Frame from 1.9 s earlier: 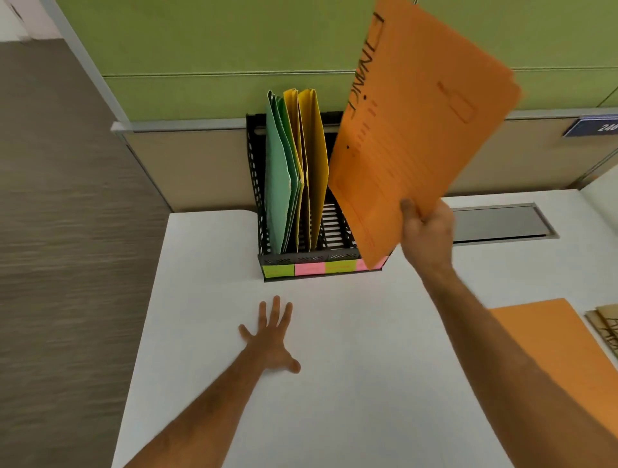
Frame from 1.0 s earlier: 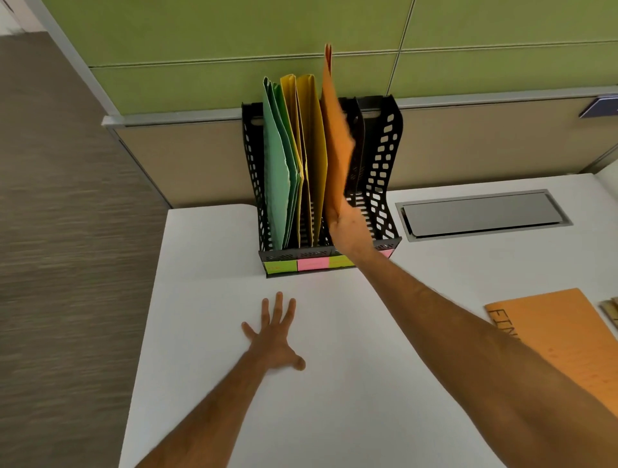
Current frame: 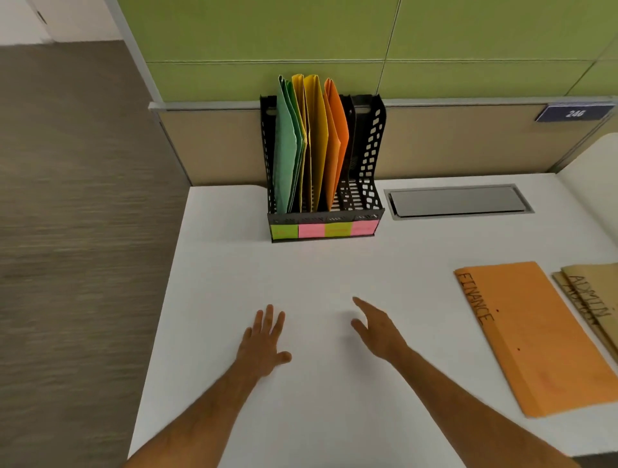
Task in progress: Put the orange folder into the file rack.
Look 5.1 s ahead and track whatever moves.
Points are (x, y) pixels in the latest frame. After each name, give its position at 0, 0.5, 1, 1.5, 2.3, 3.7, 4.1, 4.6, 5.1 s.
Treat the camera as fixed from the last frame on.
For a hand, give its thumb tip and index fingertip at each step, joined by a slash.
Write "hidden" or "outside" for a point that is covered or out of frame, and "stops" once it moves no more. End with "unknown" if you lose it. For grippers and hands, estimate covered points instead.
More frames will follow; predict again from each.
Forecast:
orange FINANCE folder: (536, 333) (536, 333) (536, 333) (515, 327) (509, 336) (390, 316) (382, 317) (381, 318) (430, 259)
left hand: (290, 354)/(279, 313) (372, 381)/(357, 335) (484, 396)/(454, 356) (534, 407)/(500, 372) (521, 395)/(501, 380) (350, 372)/(357, 357) (322, 361)/(331, 347) (305, 348)/(302, 327) (299, 346)/(298, 297)
right hand: (355, 325)/(358, 303) (401, 394)/(408, 358) (521, 395)/(525, 364) (563, 420)/(554, 380) (563, 425)/(541, 396) (465, 326)/(455, 316) (434, 326)/(423, 312) (427, 310)/(418, 298) (467, 266)/(464, 253)

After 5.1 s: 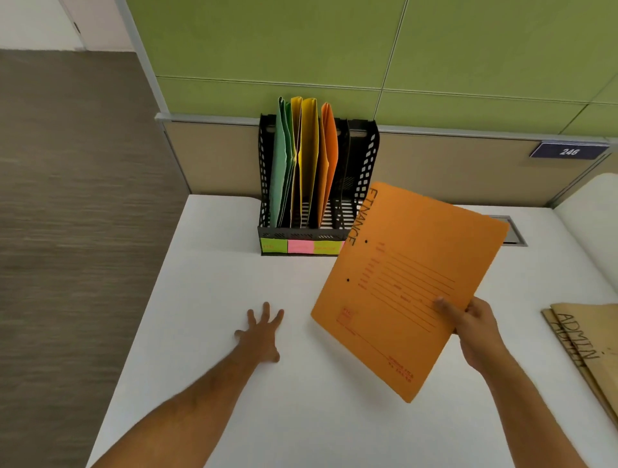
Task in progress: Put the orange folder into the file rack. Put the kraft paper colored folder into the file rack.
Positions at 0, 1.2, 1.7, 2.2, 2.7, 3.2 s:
orange FINANCE folder: (410, 285) (352, 117) (341, 157) (336, 162) stops
left hand: (276, 362)/(280, 311) (277, 360)/(282, 303) (278, 359)/(281, 303) (287, 361)/(286, 306) (365, 388)/(351, 327) (468, 426)/(440, 362)
right hand: (442, 294)/(440, 281) (351, 148)/(359, 145) (332, 225)/(330, 223) (344, 311)/(348, 289) (398, 371)/(406, 341) (497, 406)/(501, 373)

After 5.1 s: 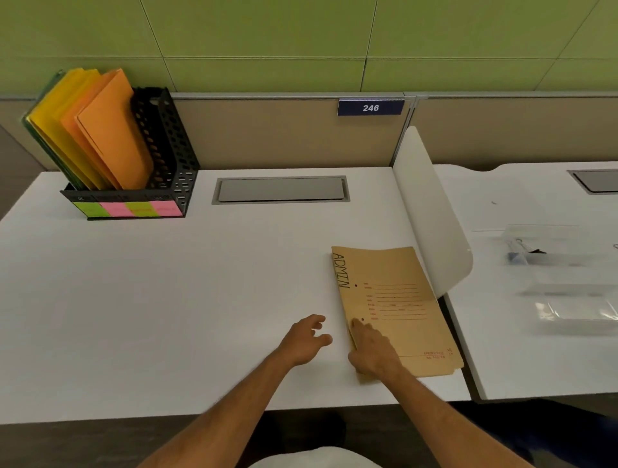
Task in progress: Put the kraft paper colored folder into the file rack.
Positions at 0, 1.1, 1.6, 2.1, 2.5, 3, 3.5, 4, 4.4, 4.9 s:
kraft paper ADMIN folder: (394, 309) (388, 307) (312, 288) (194, 269) (159, 257) (141, 219) (145, 133) (135, 88) (142, 95) (143, 122)
left hand: (332, 333)/(324, 319) (338, 342)/(338, 328) (248, 322)/(256, 306) (140, 307)/(152, 293) (108, 292)/(121, 280) (118, 278)/(122, 263) (120, 281)/(122, 242) stops
right hand: (356, 355)/(353, 326) (383, 348)/(387, 330) (348, 312)/(362, 293) (236, 291)/(232, 282) (179, 263)/(183, 260) (157, 228)/(158, 222) (144, 159)/(136, 153) (125, 114)/(129, 123) (130, 152)/(140, 140) (132, 176)/(142, 164)

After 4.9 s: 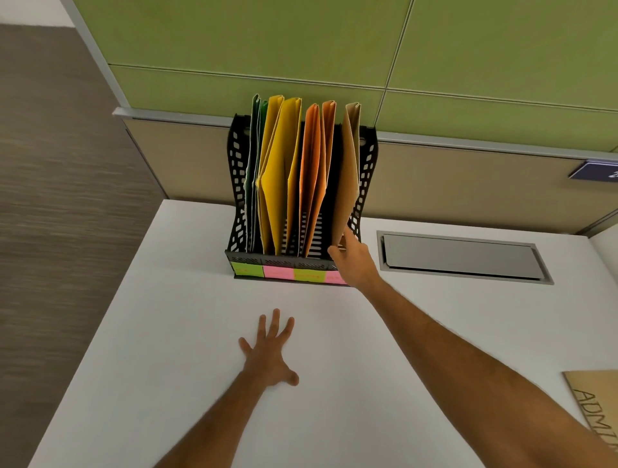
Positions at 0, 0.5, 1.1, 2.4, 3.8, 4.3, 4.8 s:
kraft paper ADMIN folder: (597, 405) (597, 405) (597, 405) (524, 396) (393, 342) (331, 318) (321, 314)
left hand: (298, 380)/(288, 318) (328, 414)/(313, 353) outside/(434, 449) outside outside (287, 451)/(302, 430) (237, 415)/(258, 398)
right hand: (329, 246)/(335, 227) (390, 374)/(403, 337) outside outside outside/(591, 456) (459, 453)/(448, 433) (395, 429)/(398, 397)

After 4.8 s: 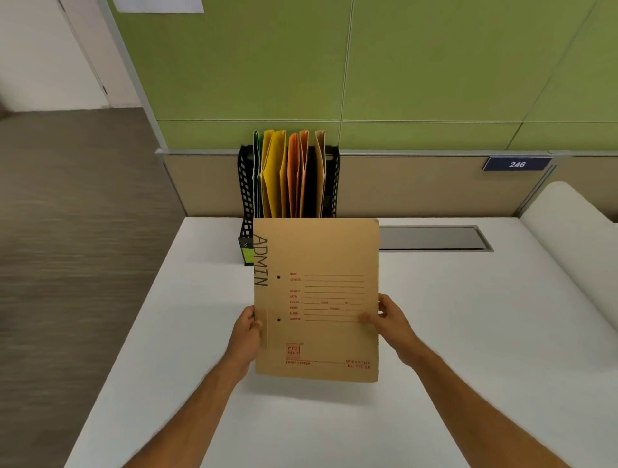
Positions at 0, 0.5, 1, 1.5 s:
kraft paper ADMIN folder: (317, 299) (334, 284) (395, 233) (374, 138)
left hand: (256, 324)/(270, 312) (275, 304)/(281, 293) (291, 329)/(278, 297) (288, 341)/(279, 296)
right hand: (361, 312)/(363, 298) (370, 297)/(363, 287) (418, 248)/(414, 241) (369, 168)/(369, 167)

